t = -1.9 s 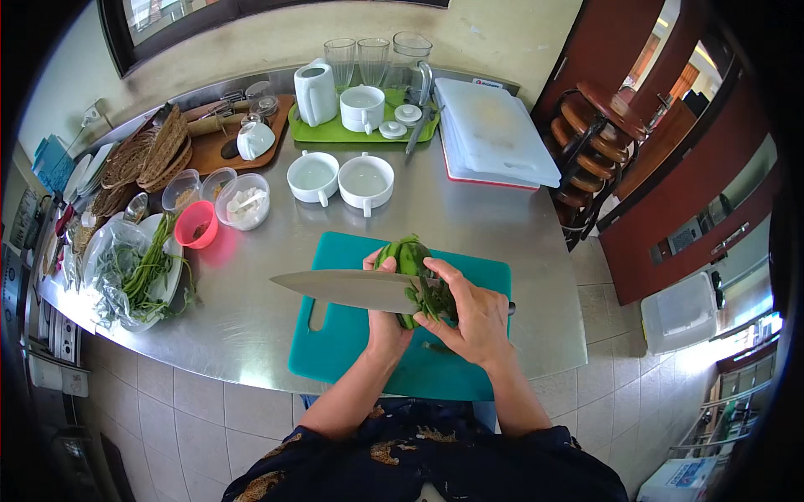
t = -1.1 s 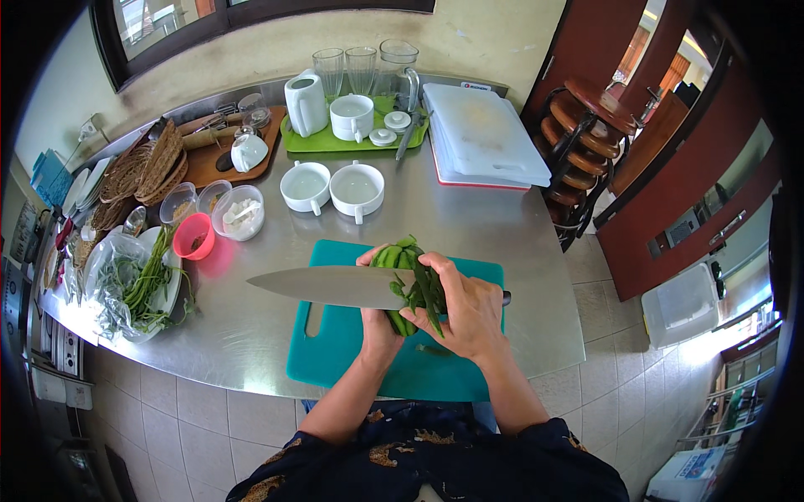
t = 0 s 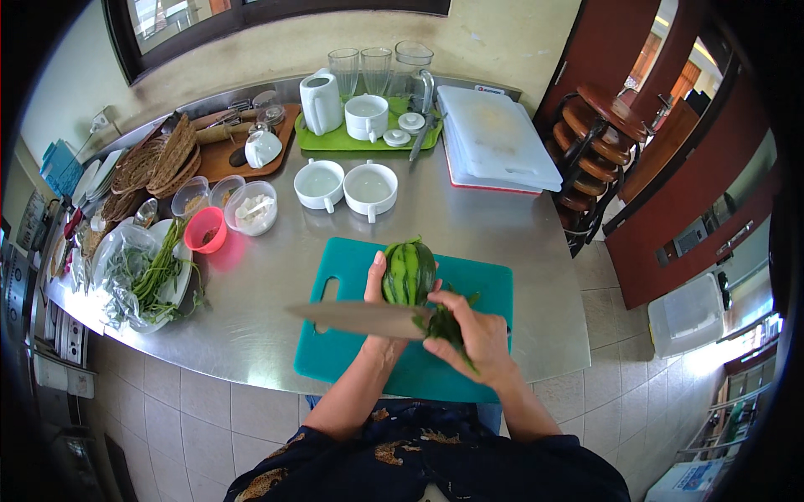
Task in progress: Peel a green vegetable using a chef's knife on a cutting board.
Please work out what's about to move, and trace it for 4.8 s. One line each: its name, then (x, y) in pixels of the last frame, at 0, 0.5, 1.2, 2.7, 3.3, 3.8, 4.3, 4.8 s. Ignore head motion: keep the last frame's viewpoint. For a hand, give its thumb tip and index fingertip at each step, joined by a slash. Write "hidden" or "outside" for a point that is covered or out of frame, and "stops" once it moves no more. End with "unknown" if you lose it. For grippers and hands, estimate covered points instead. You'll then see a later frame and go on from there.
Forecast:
chef's knife with black handle: (374, 320) (373, 332) (368, 322) (373, 313) (378, 301) (383, 297) stops
left hand: (374, 252)/(414, 248) (369, 254)/(411, 249) (376, 258)/(407, 254) (381, 260)/(411, 260) (388, 261)/(418, 258) (396, 262)/(411, 260) (399, 265)/(410, 257) (400, 269)/(412, 247)
right hand: (421, 342)/(436, 297) (416, 354)/(424, 304) (412, 344)/(424, 299) (413, 334)/(424, 291) (422, 325)/(431, 279) (430, 320)/(433, 274) (433, 316)/(442, 263) (439, 319)/(448, 266)

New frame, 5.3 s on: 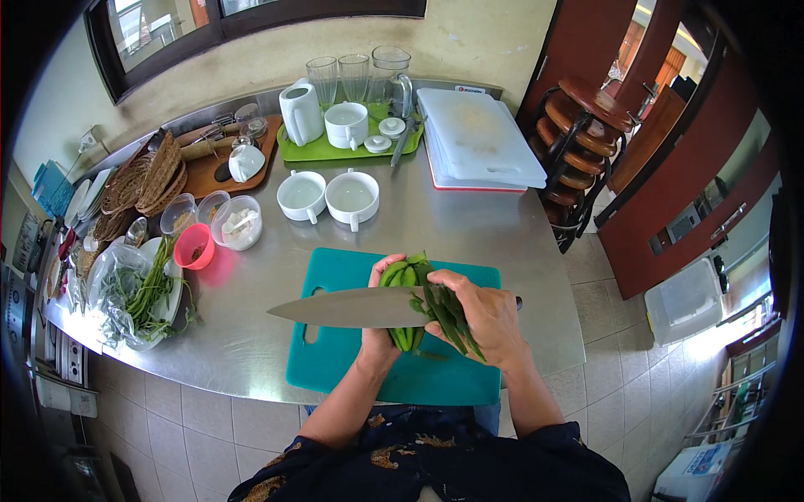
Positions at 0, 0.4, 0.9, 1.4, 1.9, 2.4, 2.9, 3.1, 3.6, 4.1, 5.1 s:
chef's knife with black handle: (368, 307) (369, 305) (370, 305) (385, 298) (441, 251) (373, 328) (357, 331) (353, 329) (357, 332) (359, 322) (366, 304)
green vegetable (chayote): (403, 279) (407, 280) (405, 279) (415, 307) (407, 294) (391, 284) (384, 284) (388, 284) (392, 285) (396, 284) (400, 278)
left hand: (386, 283)/(400, 255) (398, 297)/(407, 262) (411, 304)/(402, 257) (430, 323)/(414, 264) (424, 311)/(410, 264) (358, 264)/(395, 255) (360, 264)/(384, 266) (363, 266)/(391, 266) (365, 266)/(392, 261) (370, 268)/(399, 264) (379, 274)/(401, 268)
right hand: (423, 323)/(436, 275) (428, 323)/(440, 268) (427, 325)/(439, 276) (445, 317)/(452, 259) (475, 286)/(458, 278) (422, 349)/(428, 300) (401, 354)/(403, 307) (397, 350)/(404, 305) (406, 351)/(412, 302) (406, 342)/(413, 293) (414, 323)/(423, 276)

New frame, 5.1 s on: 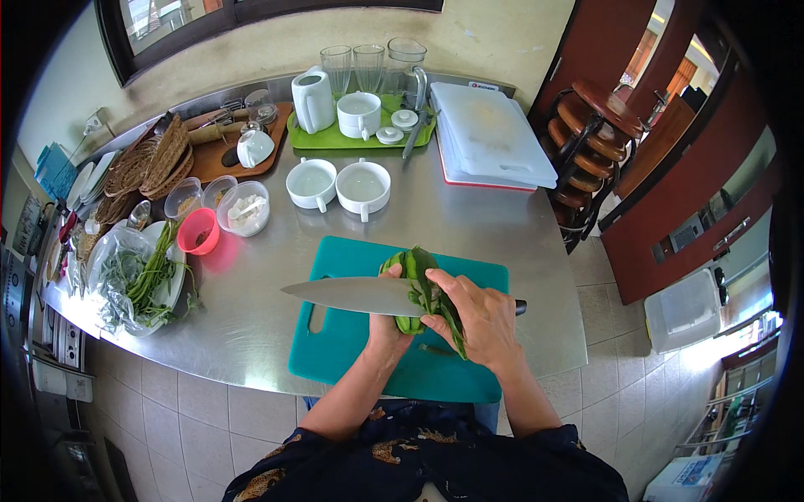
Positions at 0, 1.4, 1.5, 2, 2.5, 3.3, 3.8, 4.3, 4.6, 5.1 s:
chef's knife with black handle: (376, 296) (375, 294) (373, 291) (371, 295) (374, 303) (378, 309) (379, 306) (385, 299) (386, 304) (394, 277)
green vegetable (chayote): (410, 271) (410, 270) (410, 269) (410, 269) (416, 273) (418, 279) (423, 281) (428, 282) (428, 283) (427, 309)
left hand: (389, 266)/(411, 261) (391, 272)/(405, 252) (393, 273)/(406, 253) (393, 279)/(409, 252) (409, 287)/(412, 252) (440, 313)/(418, 259) (438, 321)/(419, 262) (449, 325)/(426, 265) (446, 326)/(427, 267) (447, 317)/(432, 269)
right hand: (423, 317)/(434, 270) (423, 316)/(438, 273) (422, 312)/(439, 271) (422, 316)/(443, 267) (427, 323)/(452, 274) (435, 330)/(459, 274) (436, 327)/(459, 277) (440, 323)/(464, 277) (442, 326)/(463, 275) (438, 306)/(457, 272)

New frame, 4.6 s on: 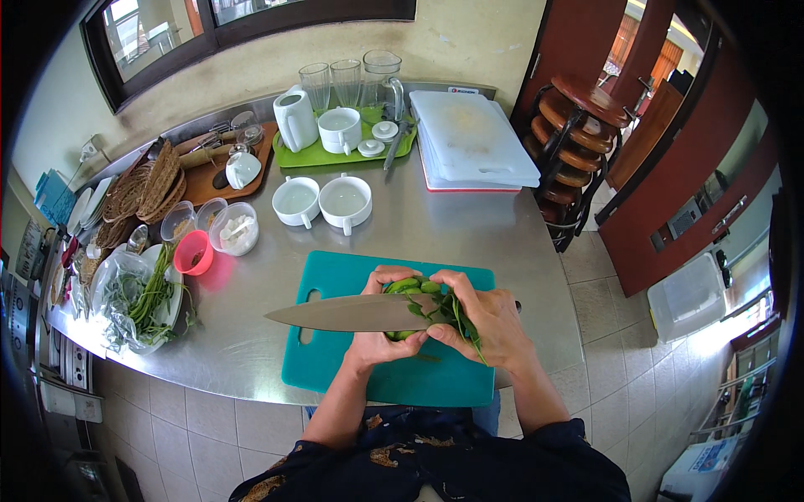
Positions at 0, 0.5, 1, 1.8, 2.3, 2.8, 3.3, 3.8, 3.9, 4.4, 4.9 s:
chef's knife with black handle: (367, 314) (373, 287) (407, 252) (346, 341) (346, 337) (344, 330) (346, 326) (357, 325) (353, 322) (357, 319) (354, 310)
green vegetable (chayote): (408, 291) (409, 316) (422, 308) (370, 286) (372, 285) (378, 285) (379, 284) stops
left hand: (428, 332)/(407, 276) (431, 324)/(411, 278) (436, 323)/(418, 274) (339, 268)/(373, 260) (341, 272)/(373, 261) (349, 271)/(383, 264) (350, 271)/(384, 262) (351, 271)/(386, 263) (354, 271)/(387, 263) (351, 274)/(385, 261) (348, 275)/(387, 263)
right hand: (423, 333)/(441, 281) (417, 313)/(436, 279) (429, 287)/(440, 270) (392, 358)/(391, 312) (392, 355)/(390, 306) (389, 344)/(393, 303) (391, 341)/(398, 299) (403, 343)/(404, 299) (399, 340)/(402, 298) (405, 339)/(407, 290) (398, 328)/(402, 283)

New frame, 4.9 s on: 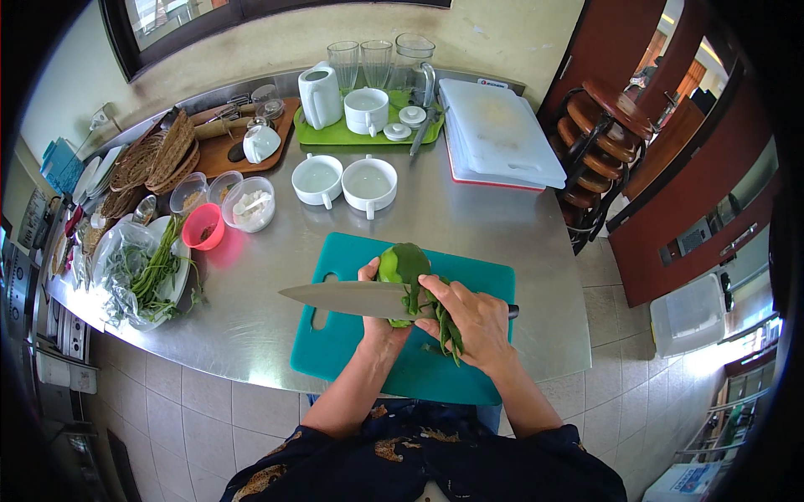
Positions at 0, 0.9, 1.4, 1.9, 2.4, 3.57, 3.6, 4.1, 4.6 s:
chef's knife with black handle: (373, 299) (378, 289) (374, 290) (379, 286) (418, 239) (365, 343) (366, 344) (359, 327) (361, 325)
green vegetable (chayote): (403, 271) (407, 268) (406, 268) (405, 268) (421, 295) (393, 307) (393, 308) (392, 299) (395, 300)
left hand: (367, 261)/(408, 252) (378, 264)/(407, 257) (376, 263)/(412, 253) (372, 267)/(401, 260) (404, 268)/(420, 257) (367, 297)/(379, 284) (367, 297)/(379, 284) (376, 299)/(374, 281) (374, 305)/(375, 285)
right hand: (417, 321)/(426, 274) (425, 312)/(430, 260) (420, 313)/(430, 267) (423, 311)/(438, 258) (452, 279)/(459, 251) (416, 363)/(419, 311) (415, 362)/(419, 310) (410, 350)/(420, 299) (412, 348)/(424, 304)

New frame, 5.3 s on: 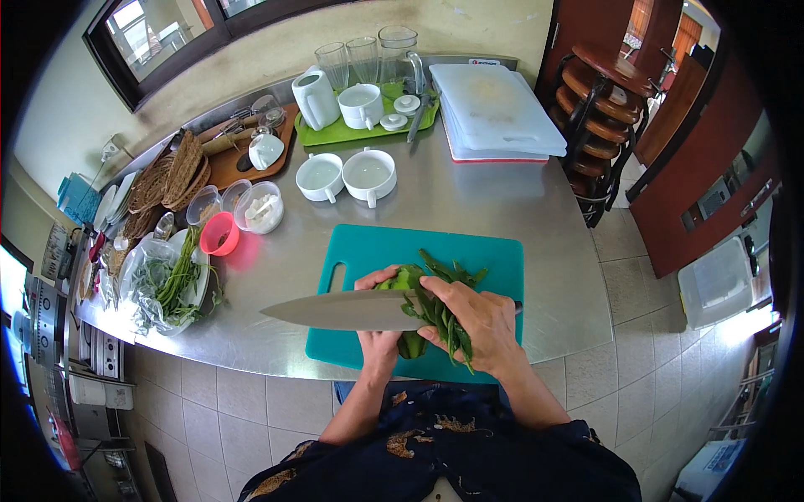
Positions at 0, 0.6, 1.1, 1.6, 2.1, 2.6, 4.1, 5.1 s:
chef's knife with black handle: (366, 310) (370, 320) (373, 317) (370, 295) (377, 319) (378, 313) (393, 312) (387, 298)
green vegetable (chayote): (401, 285) (398, 290) (397, 289) (397, 322) (401, 293) (405, 294) (411, 291) (401, 324)
left hand: (404, 304)/(384, 273) (414, 307)/(387, 271) (420, 311)/(384, 270) (426, 328)/(392, 278) (430, 326)/(389, 279) (439, 330)/(400, 283) (440, 323)/(404, 276) (433, 328)/(388, 283)
right hand: (417, 328)/(423, 273) (426, 335)/(432, 275) (424, 337)/(430, 278) (415, 318)/(429, 270) (431, 336)/(431, 279) (434, 327)/(432, 279) (439, 327)/(440, 274) (425, 326)/(433, 283)

